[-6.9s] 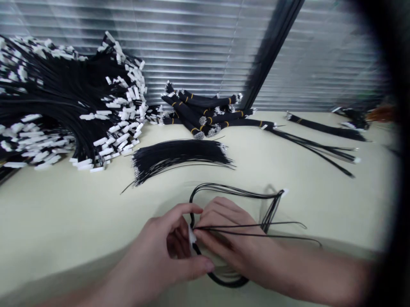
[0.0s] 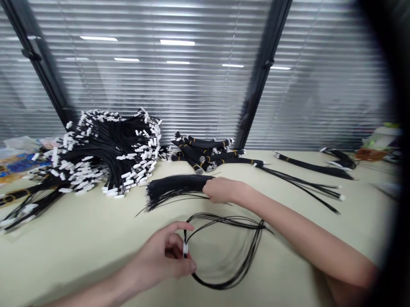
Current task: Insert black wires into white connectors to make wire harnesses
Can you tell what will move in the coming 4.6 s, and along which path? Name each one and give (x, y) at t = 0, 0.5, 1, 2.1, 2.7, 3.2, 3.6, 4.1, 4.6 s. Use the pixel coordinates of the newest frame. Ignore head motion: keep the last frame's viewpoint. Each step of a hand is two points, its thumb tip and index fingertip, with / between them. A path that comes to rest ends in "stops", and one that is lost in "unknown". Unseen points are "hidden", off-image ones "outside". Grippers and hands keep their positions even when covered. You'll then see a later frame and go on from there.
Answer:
black wire harness with white connectors: (186, 248) (186, 246) (185, 247) (187, 252) (188, 254) (187, 255) (188, 257) (188, 258) (189, 262)
thin black wire: hidden (199, 191) hidden (223, 223) (224, 236) (222, 236) (224, 232) (224, 241) hidden
left hand: (197, 268)/(194, 232) (197, 262)/(191, 228) (198, 261)/(192, 229) (202, 270)/(195, 234) (202, 273)/(196, 237) (202, 275)/(197, 236) (200, 279)/(198, 239) (200, 279)/(199, 239) (203, 283)/(198, 241)
right hand: (213, 194)/(215, 200) (198, 194)/(190, 190) unknown

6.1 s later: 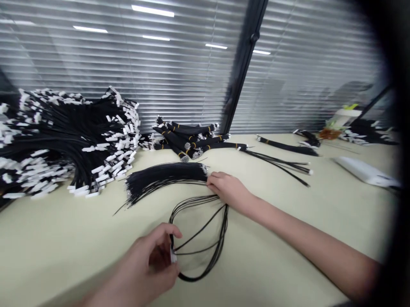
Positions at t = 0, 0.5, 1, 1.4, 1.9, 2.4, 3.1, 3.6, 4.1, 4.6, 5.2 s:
thin black wire: hidden (178, 185) (172, 194) (170, 195) (172, 199) (193, 189) (214, 165) (202, 200) (207, 204) stops
left hand: (178, 265)/(181, 241) (182, 254)/(182, 233) (182, 268)/(184, 240) (182, 267)/(183, 244) (184, 267)/(184, 244) (185, 267)/(184, 242) (183, 259)/(181, 239) (186, 259)/(182, 241) (182, 261)/(179, 247) (182, 256)/(178, 248) (181, 257)/(176, 249)
right hand: (211, 185)/(209, 190) (208, 195)/(202, 198) (180, 248)/(180, 250) (179, 254)/(178, 254) (180, 257)/(186, 259) (211, 228)/(216, 224) (239, 164)/(244, 163) (181, 257)/(186, 249) (180, 254)/(187, 253) (180, 249)/(184, 252) (181, 249)/(183, 250)

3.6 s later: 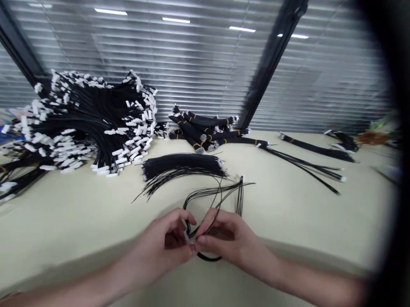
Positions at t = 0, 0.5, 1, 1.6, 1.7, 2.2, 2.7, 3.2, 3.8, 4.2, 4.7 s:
black wire harness with white connectors: (190, 240) (190, 241) (190, 242) (190, 241) (190, 241) (190, 242) (191, 242) (191, 243) (190, 243) (192, 242) (190, 256)
thin black wire: (221, 192) (225, 196) (225, 197) (225, 196) (225, 197) (229, 194) (231, 194) (232, 195) (229, 196) (231, 196) (219, 202)
left hand: (200, 245)/(196, 228) (196, 246)/(193, 233) (197, 242)/(192, 234) (196, 243)/(191, 235) (196, 244)/(191, 235) (196, 243)/(192, 235) (197, 244)/(193, 234) (196, 244)/(194, 233) (194, 247)/(197, 234) (198, 247)/(196, 241) (192, 255)/(201, 239)
right hand: (197, 243)/(201, 237) (195, 240)/(201, 240) (195, 235)/(198, 239) (196, 235)/(197, 237) (197, 236)/(197, 237) (195, 236)/(198, 240) (195, 233)/(202, 240) (195, 235)/(200, 241) (194, 241)/(201, 249) (194, 232)/(201, 243) (221, 185)/(217, 198)

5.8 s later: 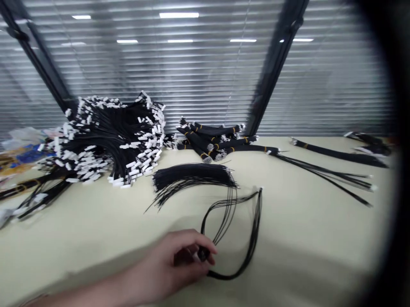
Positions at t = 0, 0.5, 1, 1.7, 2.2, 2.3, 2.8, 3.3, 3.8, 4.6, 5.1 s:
black wire harness with white connectors: (202, 258) (196, 239) (192, 236) (191, 240) (188, 229) (186, 227) (185, 228) (186, 232) (186, 234) stops
left hand: (210, 265)/(218, 258) (200, 239)/(204, 226) (194, 227)/(195, 218) (193, 233)/(197, 230) (192, 223)/(188, 217) (190, 221)/(185, 212) (188, 221)/(184, 214) (187, 228)/(182, 216) (188, 227)/(183, 218) (188, 227)/(183, 218) (191, 228)/(185, 222)

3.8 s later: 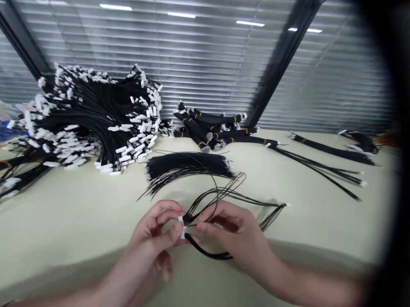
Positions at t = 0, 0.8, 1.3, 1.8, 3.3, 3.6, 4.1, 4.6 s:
thin black wire: (214, 181) (214, 184) (211, 187) (207, 193) (210, 191) (221, 194) (249, 181) (232, 183)
left hand: (185, 220)/(179, 210) (185, 220)/(179, 210) (188, 222)/(181, 215) (189, 227)/(183, 223) (190, 224)/(187, 217) stops
right hand: (197, 226)/(200, 227) (197, 226)/(203, 231) (195, 227)/(202, 236) (191, 237)/(200, 249) (191, 230)/(202, 241) (217, 200)/(229, 217) (281, 154)/(284, 158) unknown

